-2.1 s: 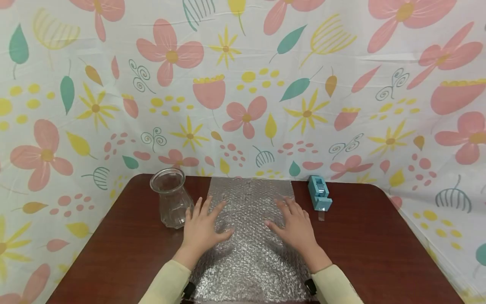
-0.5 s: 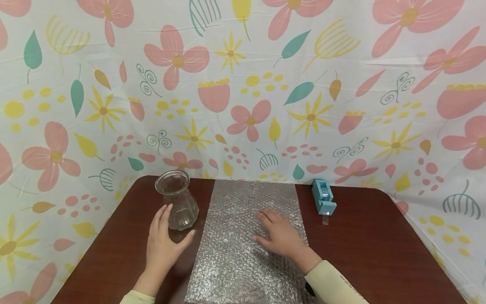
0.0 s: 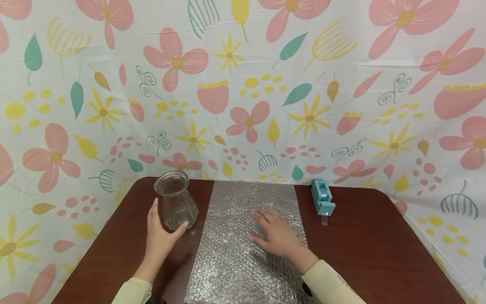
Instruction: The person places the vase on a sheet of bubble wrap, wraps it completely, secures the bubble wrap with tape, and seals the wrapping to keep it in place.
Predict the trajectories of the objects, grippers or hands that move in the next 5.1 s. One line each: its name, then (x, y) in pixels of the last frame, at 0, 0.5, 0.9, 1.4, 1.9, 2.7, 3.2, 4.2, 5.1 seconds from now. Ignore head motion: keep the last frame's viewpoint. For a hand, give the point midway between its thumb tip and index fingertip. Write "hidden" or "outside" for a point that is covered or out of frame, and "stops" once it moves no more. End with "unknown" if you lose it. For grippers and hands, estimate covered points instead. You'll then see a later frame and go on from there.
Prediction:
clear glass vase: (177, 203) (177, 202) (177, 202) (177, 202) (177, 202) (178, 201) (196, 203) (221, 217) (227, 225)
left hand: (179, 211) (179, 204) (182, 205) (183, 208) (184, 209) (182, 207) (193, 211) (214, 220) (232, 228)
right hand: (259, 226) (258, 226) (258, 226) (259, 226) (262, 226) (268, 216) (262, 216) (249, 217) (242, 228)

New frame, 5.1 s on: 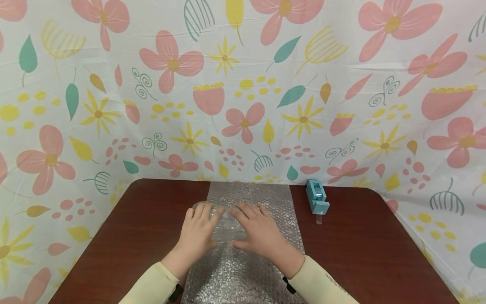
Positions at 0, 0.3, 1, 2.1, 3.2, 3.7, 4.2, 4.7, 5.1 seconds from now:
clear glass vase: (224, 225) (226, 225) (232, 230) (240, 255) (240, 269) (240, 269) (240, 267) stops
left hand: (229, 228) (232, 227) (238, 232) (245, 258) (247, 272) (250, 271) (260, 287) (262, 284) (261, 283)
right hand: (238, 228) (241, 229) (251, 232) (256, 258) (257, 273) (258, 271) (259, 270) (259, 267) (259, 266)

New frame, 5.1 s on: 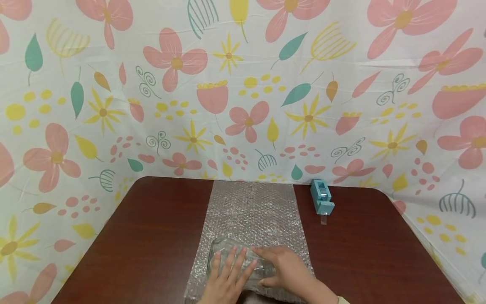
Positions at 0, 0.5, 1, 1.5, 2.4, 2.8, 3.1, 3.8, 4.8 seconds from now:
clear glass vase: (242, 265) (243, 259) (245, 256) (247, 251) (245, 253) (243, 256) (241, 261) (243, 254) (244, 253)
left hand: (264, 284) (257, 268) (254, 261) (257, 252) (257, 259) (254, 268) (258, 290) (249, 267) (247, 260)
right hand: (262, 266) (262, 261) (262, 273) (264, 274) (263, 256) (262, 260) (261, 264) (262, 258) (255, 261)

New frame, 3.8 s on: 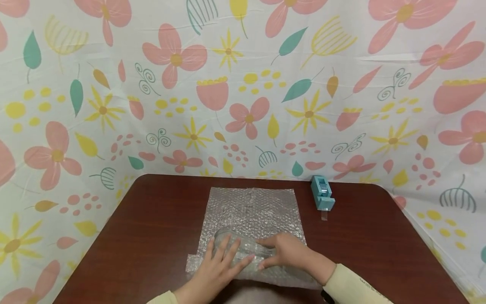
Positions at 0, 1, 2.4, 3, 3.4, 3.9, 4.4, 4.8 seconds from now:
left hand: (250, 265) (249, 258) (242, 241) (245, 240) (248, 258) (248, 259) (248, 250) (250, 247)
right hand: (264, 256) (257, 260) (254, 247) (253, 242) (253, 245) (252, 240) (253, 231) (262, 227)

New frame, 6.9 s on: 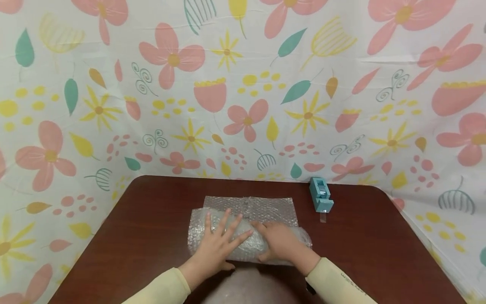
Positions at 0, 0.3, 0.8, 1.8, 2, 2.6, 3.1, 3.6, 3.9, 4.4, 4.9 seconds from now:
left hand: (253, 251) (251, 249) (251, 250) (245, 247) (245, 246) (247, 246) (250, 244) (251, 237) (250, 238) (251, 236) (249, 241)
right hand: (262, 240) (263, 239) (263, 241) (252, 225) (254, 226) (263, 248) (262, 241) (261, 235) (262, 233) (262, 230) (264, 237)

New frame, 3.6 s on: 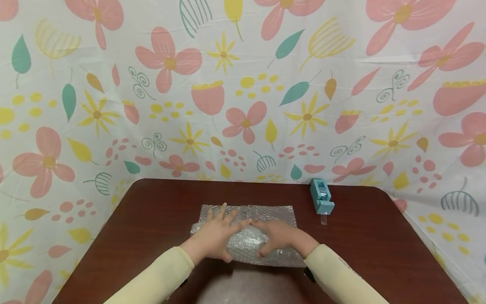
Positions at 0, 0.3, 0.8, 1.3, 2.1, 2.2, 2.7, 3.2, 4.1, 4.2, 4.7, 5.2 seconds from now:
left hand: (250, 240) (249, 242) (250, 239) (248, 244) (248, 247) (249, 247) (251, 243) (252, 239) (251, 231) (251, 231) (254, 231) (252, 240)
right hand: (261, 238) (262, 236) (262, 233) (263, 240) (264, 239) (264, 240) (263, 250) (263, 244) (264, 236) stops

